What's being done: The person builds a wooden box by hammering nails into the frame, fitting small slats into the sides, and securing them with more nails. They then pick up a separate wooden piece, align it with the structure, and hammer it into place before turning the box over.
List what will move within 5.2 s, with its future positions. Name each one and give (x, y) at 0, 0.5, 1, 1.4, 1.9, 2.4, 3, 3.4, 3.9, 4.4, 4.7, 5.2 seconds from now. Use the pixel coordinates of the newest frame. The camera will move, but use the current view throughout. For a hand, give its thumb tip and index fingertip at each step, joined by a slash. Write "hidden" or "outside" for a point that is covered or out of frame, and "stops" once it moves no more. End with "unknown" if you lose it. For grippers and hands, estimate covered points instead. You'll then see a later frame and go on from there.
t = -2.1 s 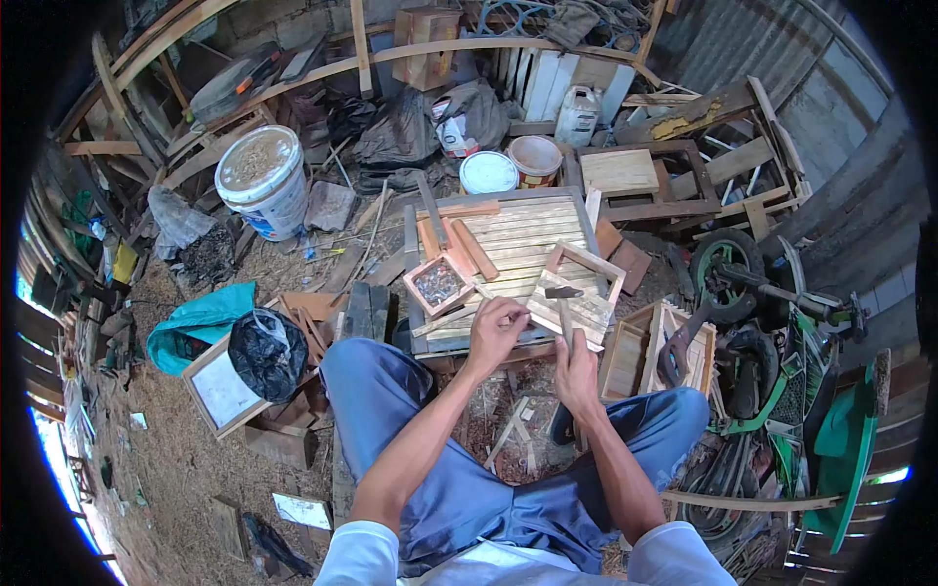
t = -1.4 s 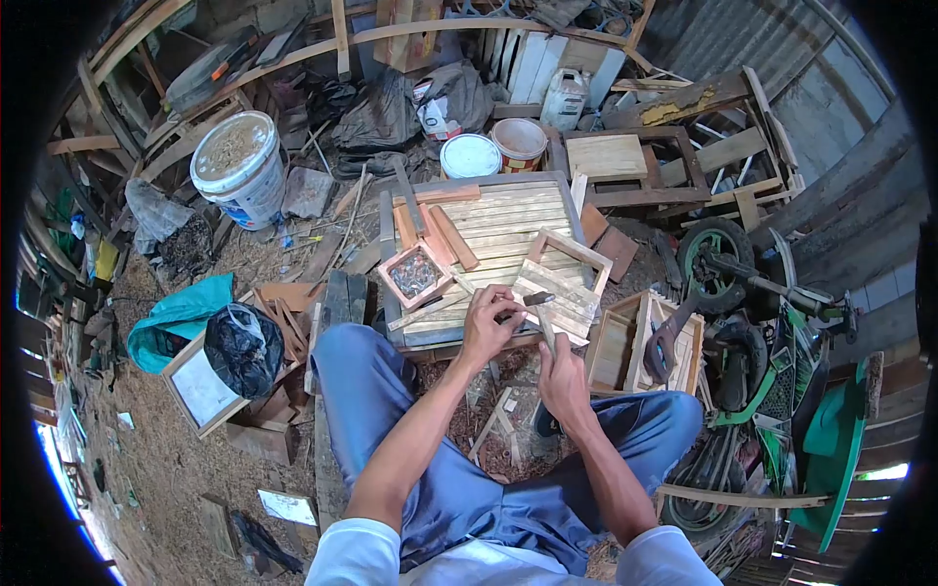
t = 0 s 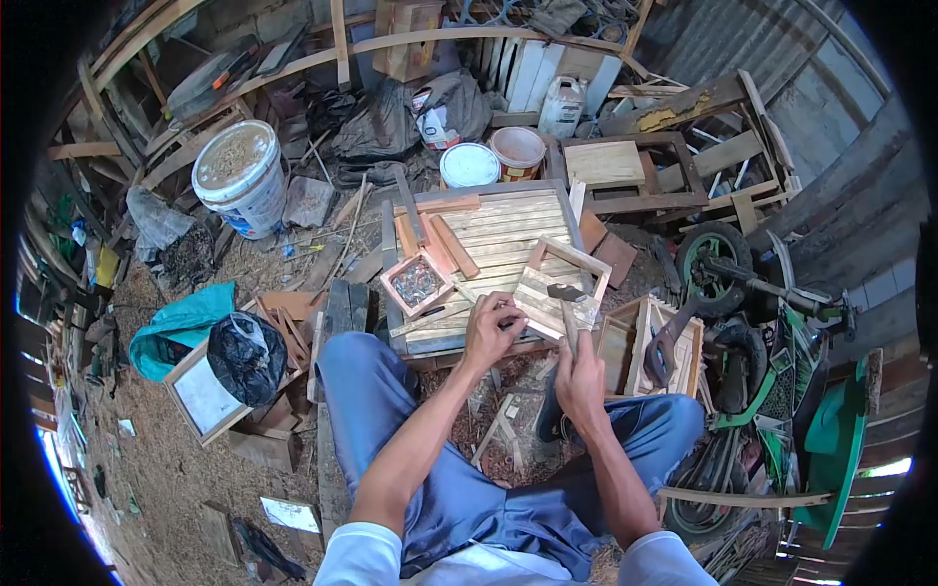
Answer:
hammer with wooden handle: (572, 331) (572, 348) (582, 367) (616, 353) (608, 352) (607, 354) (612, 350) (607, 351) (609, 352) (630, 344) stops
left hand: (524, 321)/(521, 315) (550, 353)/(552, 347) (562, 344)/(563, 340) (586, 287)/(581, 284) (601, 301)/(601, 297) (602, 306)/(602, 301) (604, 311)/(605, 308) stops
right hand: (563, 344)/(570, 346) (561, 354)/(560, 349) (573, 342)/(563, 348) (612, 327)/(616, 334) (597, 328)/(612, 327) (598, 327)/(611, 326) (602, 330)/(613, 328) (599, 328)/(610, 327) (603, 330)/(613, 331) (627, 350)/(630, 349) (622, 348)/(627, 349) (619, 351)/(625, 355)

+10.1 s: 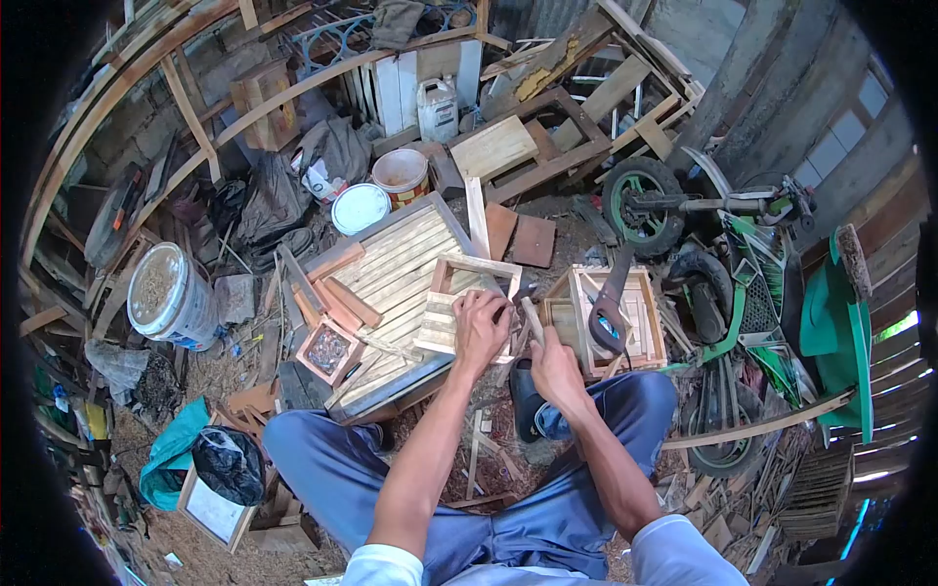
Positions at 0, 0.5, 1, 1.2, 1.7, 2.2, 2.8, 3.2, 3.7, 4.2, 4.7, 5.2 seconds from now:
hammer with wooden handle: (539, 334) (540, 331) (546, 331) (547, 329) (534, 333) (542, 327) (540, 329) (536, 333) (555, 338) (555, 333) (453, 324) (431, 313)
orange-brown wooden block: (352, 302) (352, 302) (352, 302) (352, 302) (352, 302) (352, 302) (352, 302) (352, 302) (352, 302) (352, 302) (341, 294) (327, 302)
left hand: (511, 311)/(509, 306) (508, 306)/(507, 301) (509, 310)/(507, 305) (509, 307)/(507, 302) (509, 313)/(508, 309) (509, 310)/(507, 306) (510, 308)/(507, 304) (512, 310)/(509, 306) (511, 309)/(508, 306) (514, 329)/(507, 303) (378, 323)/(390, 310) (370, 291)/(377, 279)
right hand: (536, 342)/(544, 337) (533, 341)/(542, 336) (536, 337)/(547, 331) (531, 337)/(541, 333) (533, 345)/(543, 337) (534, 339)/(545, 335) (535, 337)/(544, 335) (535, 341)/(545, 336) (544, 328)/(551, 326) (548, 324)/(553, 319) (459, 342)/(459, 307) (436, 326)/(435, 309)

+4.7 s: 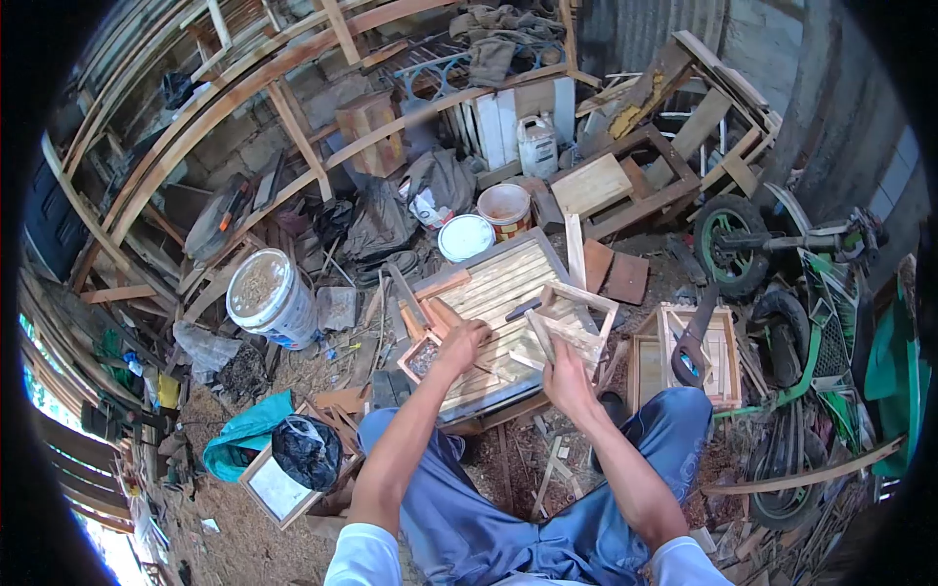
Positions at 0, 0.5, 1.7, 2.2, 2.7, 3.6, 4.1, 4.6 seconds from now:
hammer with wooden handle: (547, 349) (530, 338) (535, 349) stops
orange-brown wooden block: (447, 314) (435, 318) (541, 323) (679, 306) (759, 342) (563, 333) (490, 358) (434, 382)
pale wooden slat: (434, 318) (434, 318) (434, 318) (434, 318) (434, 318) (434, 318) (434, 318) (430, 298)
left hand: (478, 343)/(490, 332) (475, 313)/(482, 303) (512, 297)/(511, 277) (662, 322)/(648, 278) (745, 347)/(749, 324) (565, 330)/(534, 281) (493, 370)/(465, 341) (436, 399)/(418, 374)
right hand: (550, 365)/(554, 334) (532, 349)/(532, 334) (558, 352)/(561, 336) (678, 343)/(680, 330) (740, 372)/(750, 356) (581, 379)/(576, 338) (508, 403)/(502, 360) (447, 417)/(444, 385)

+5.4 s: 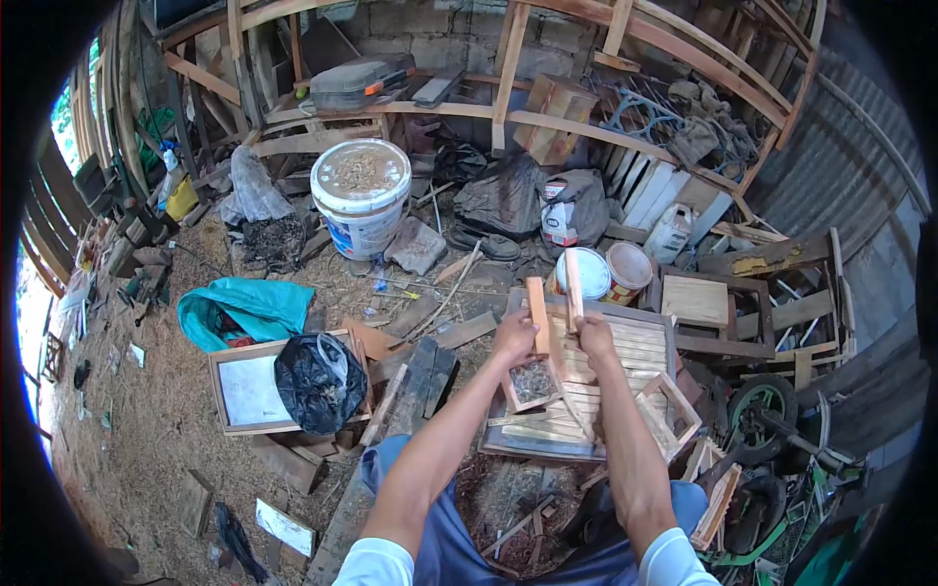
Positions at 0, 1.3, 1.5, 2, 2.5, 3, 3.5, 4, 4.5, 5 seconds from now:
hammer with wooden handle: (627, 426) (627, 426) (627, 426) (627, 426) (627, 426) (627, 426) (627, 426) (627, 426) (618, 417) (704, 440)
orange-brown wooden block: (538, 315) (553, 329) stops
pale wooden slat: (573, 289) (540, 352) (517, 354) (290, 350) (239, 452) (269, 488) (253, 479) stops
left hand: (538, 326)/(528, 313) (541, 326)/(519, 283) (509, 326)/(476, 284) (288, 377)/(266, 350) (241, 470)/(233, 461) (272, 502)/(269, 500) (275, 497)/(275, 494) (378, 406)/(387, 391) (609, 437)/(609, 427) (669, 470)/(682, 435)
right hand: (574, 318)/(569, 320) (555, 434)/(562, 381) (539, 439)/(542, 388) (310, 419)/(302, 380) (258, 485)/(247, 464) (285, 507)/(279, 495) (296, 493)/(290, 484) (453, 400)/(439, 394) (615, 449)/(629, 439) (704, 453)/(703, 446)

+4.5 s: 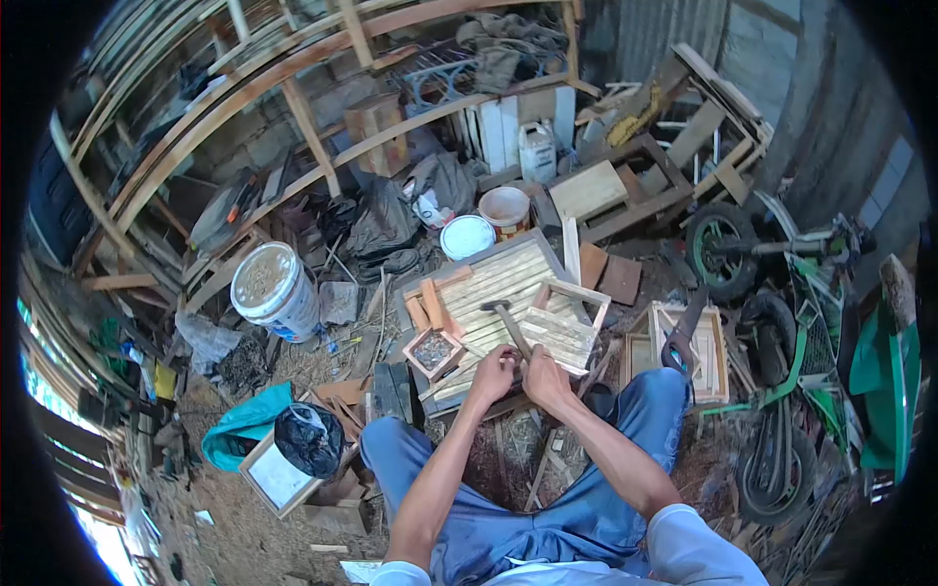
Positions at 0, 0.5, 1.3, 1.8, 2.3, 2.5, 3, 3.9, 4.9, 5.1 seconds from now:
hammer with wooden handle: (519, 338) (612, 313) (616, 353) (628, 356) (639, 337) (635, 338) (636, 343) (617, 355) (611, 358) (616, 348)
left hand: (512, 359)/(512, 351) (596, 357)/(585, 320) (578, 328)/(562, 316) (566, 319)/(560, 316) stops
right hand: (524, 366)/(536, 351) (605, 326)/(607, 319) (611, 349)/(614, 340) (619, 350)/(614, 356) (625, 338)/(631, 347) (627, 339)/(628, 343) (626, 345)/(629, 352) (610, 356)/(612, 362) stops

